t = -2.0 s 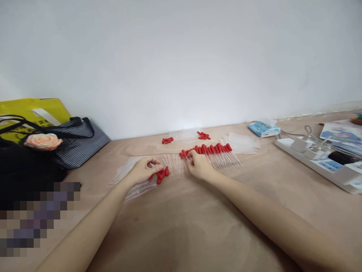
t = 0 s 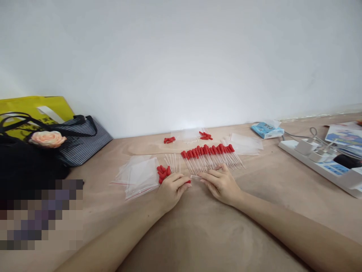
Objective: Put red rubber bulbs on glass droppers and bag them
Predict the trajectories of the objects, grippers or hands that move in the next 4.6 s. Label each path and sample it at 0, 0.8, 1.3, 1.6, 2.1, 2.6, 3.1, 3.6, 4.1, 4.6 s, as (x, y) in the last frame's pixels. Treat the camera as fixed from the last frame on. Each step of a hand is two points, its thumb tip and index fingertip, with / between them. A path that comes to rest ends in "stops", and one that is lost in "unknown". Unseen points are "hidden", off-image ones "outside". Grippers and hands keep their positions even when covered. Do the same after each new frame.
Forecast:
red rubber bulb: (188, 181) (187, 183) (188, 186) (188, 188) (186, 183) (188, 184) (190, 190) (186, 184) (189, 156) (184, 155)
glass dropper tube: (197, 178) (196, 183) (196, 185) (197, 187) (198, 181) (199, 181) (201, 186) (199, 183) (197, 165) (187, 165)
left hand: (190, 184)/(192, 182) (190, 184)/(190, 185) (191, 187)/(190, 188) (193, 188)/(190, 191) (191, 186)/(191, 183) (189, 184)/(190, 185) (192, 191)/(191, 194) (189, 186)/(190, 186) (169, 163)/(169, 158) (163, 161)/(162, 160)
right hand: (204, 181)/(198, 178) (203, 187)/(197, 185) (204, 184)/(201, 185) (199, 188)/(200, 191) (204, 183)/(200, 182) (206, 182)/(207, 186) (206, 185)/(204, 186) (206, 186)/(202, 185) (201, 169)/(196, 162) (189, 162)/(191, 158)

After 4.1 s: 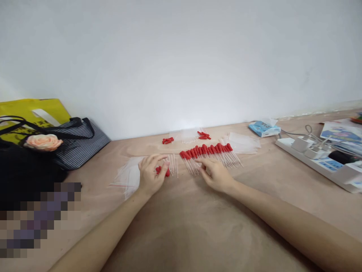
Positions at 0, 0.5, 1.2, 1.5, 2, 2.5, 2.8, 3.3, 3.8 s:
glass dropper tube: (196, 165) (186, 165) stops
red rubber bulb: hidden hidden (163, 170) (160, 168) (182, 176) (183, 178) (184, 178) (185, 182) (185, 182)
glass dropper tube: hidden (176, 165) (177, 169) (181, 167) (198, 167) (194, 177) (193, 179) stops
left hand: (168, 164)/(167, 159) (162, 162)/(161, 161) (171, 171)/(166, 171) (167, 165)/(165, 167) (187, 178)/(186, 174) (187, 178)/(186, 178) (187, 179)/(186, 179) (187, 182)/(188, 184) (188, 183)/(188, 185)
right hand: (200, 169)/(194, 162) (188, 162)/(190, 158) (173, 166)/(175, 163) (179, 162)/(181, 164) (203, 168)/(200, 167) (200, 179)/(195, 177) (200, 181)/(193, 179) (203, 180)/(195, 181) (201, 182)/(193, 182)

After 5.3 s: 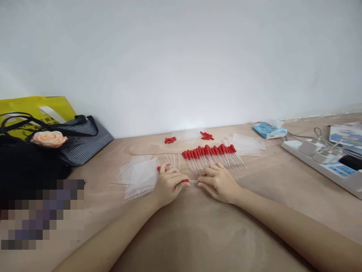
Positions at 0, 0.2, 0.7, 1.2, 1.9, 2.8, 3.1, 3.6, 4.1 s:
red rubber bulb: (185, 181) (185, 168) (182, 156) hidden hidden (182, 155) stops
glass dropper tube: (195, 181) (196, 176) (185, 167) hidden hidden (184, 166) stops
red rubber bulb: hidden hidden hidden (156, 164) (155, 157) (186, 175) (185, 174) (184, 175) (186, 182)
glass dropper tube: hidden hidden hidden (176, 165) (179, 161) (198, 173) (196, 175) (195, 176) (196, 181)
left hand: (191, 183)/(190, 184) (177, 166)/(175, 156) (162, 163)/(159, 165) (162, 166)/(159, 168) (159, 153)/(157, 158) (186, 177)/(190, 174) (187, 176)/(190, 172) (188, 178)/(190, 176) (190, 184)/(191, 186)
right hand: (199, 185)/(198, 184) (200, 182)/(195, 176) (183, 166)/(183, 163) (177, 162)/(180, 164) (179, 161)/(181, 164) (207, 175)/(202, 175) (204, 179)/(200, 178) (203, 181)/(199, 179) (206, 182)/(201, 183)

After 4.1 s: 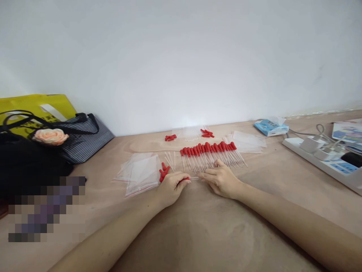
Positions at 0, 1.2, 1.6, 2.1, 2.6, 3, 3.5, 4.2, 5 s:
red rubber bulb: (186, 179) (182, 180) (184, 168) (181, 151) hidden hidden hidden (182, 151) (182, 151)
glass dropper tube: (196, 178) (195, 178) (195, 173) (183, 163) hidden hidden hidden (183, 162) (183, 162)
red rubber bulb: hidden hidden hidden hidden (156, 162) (162, 164) (159, 155) (186, 173) (184, 173)
glass dropper tube: hidden hidden hidden hidden (173, 161) (173, 164) (177, 157) (197, 171) (193, 174)
left hand: (189, 180)/(191, 182) (191, 179)/(192, 181) (181, 167)/(181, 162) (170, 169)/(166, 168) (165, 164)/(160, 167) (166, 164)/(162, 171) (164, 155)/(164, 156) (187, 175)/(190, 170) (186, 173)/(187, 174)
right hand: (205, 178)/(201, 180) (201, 179)/(197, 180) (199, 175)/(197, 177) (183, 159)/(183, 154) (177, 157)/(179, 156) (170, 160)/(175, 158) (175, 155)/(179, 158) (206, 174)/(199, 171) (200, 179)/(197, 179)

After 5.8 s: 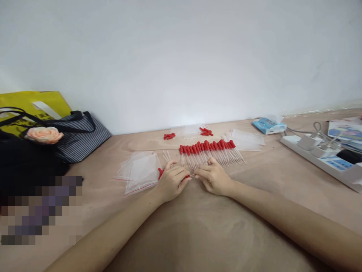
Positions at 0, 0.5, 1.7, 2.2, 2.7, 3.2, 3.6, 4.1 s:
red rubber bulb: (187, 177) (187, 174) (182, 150) stops
glass dropper tube: (195, 176) (195, 174) (183, 163) stops
red rubber bulb: hidden hidden hidden (157, 166) (156, 161) (154, 150) (185, 174) (185, 174)
glass dropper tube: hidden hidden (171, 159) (169, 162) (175, 157) (206, 163) (198, 171) (196, 174)
left hand: (190, 177)/(190, 179) (189, 175)/(191, 174) (165, 161)/(160, 165) (168, 171)/(159, 168) (166, 164)/(161, 164) (163, 154)/(159, 150) (189, 175)/(191, 174) (189, 176)/(191, 175)
right hand: (198, 175)/(194, 177) (199, 174)/(195, 176) (185, 158)/(184, 151) (170, 162)/(170, 156) (173, 161)/(175, 156) (211, 168)/(205, 165) (205, 175)/(199, 173) (203, 178)/(197, 176)

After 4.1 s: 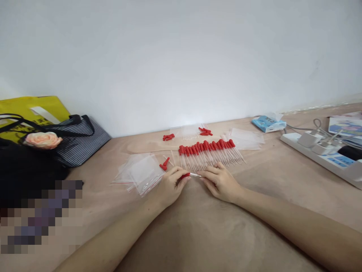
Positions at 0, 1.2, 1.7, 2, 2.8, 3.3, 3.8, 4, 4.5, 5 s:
red rubber bulb: (185, 175) (188, 179) (185, 180) (186, 182) (185, 163) (181, 151) stops
glass dropper tube: (196, 175) (196, 179) (196, 179) (197, 180) (196, 169) (182, 162) hidden hidden hidden (183, 162)
glass dropper tube: (173, 157) (173, 157) (173, 157) (173, 157) (173, 157) (173, 157) (172, 160) (171, 160) (175, 166) (193, 155)
left hand: (189, 177)/(191, 176) (193, 182)/(193, 184) (191, 182)/(192, 180) (192, 183)/(193, 184) (179, 173)/(178, 158) (166, 162)/(164, 162) (167, 165)/(167, 164) (164, 166)/(164, 165) (166, 166)/(165, 166) (168, 163)/(167, 162)
right hand: (203, 179)/(197, 177) (200, 180)/(195, 182) (202, 179)/(199, 181) (201, 181)/(198, 183) (198, 173)/(192, 167) (187, 158)/(189, 153) (173, 159)/(175, 158) (171, 161)/(172, 158) (172, 169)/(175, 164) (201, 163)/(198, 165)

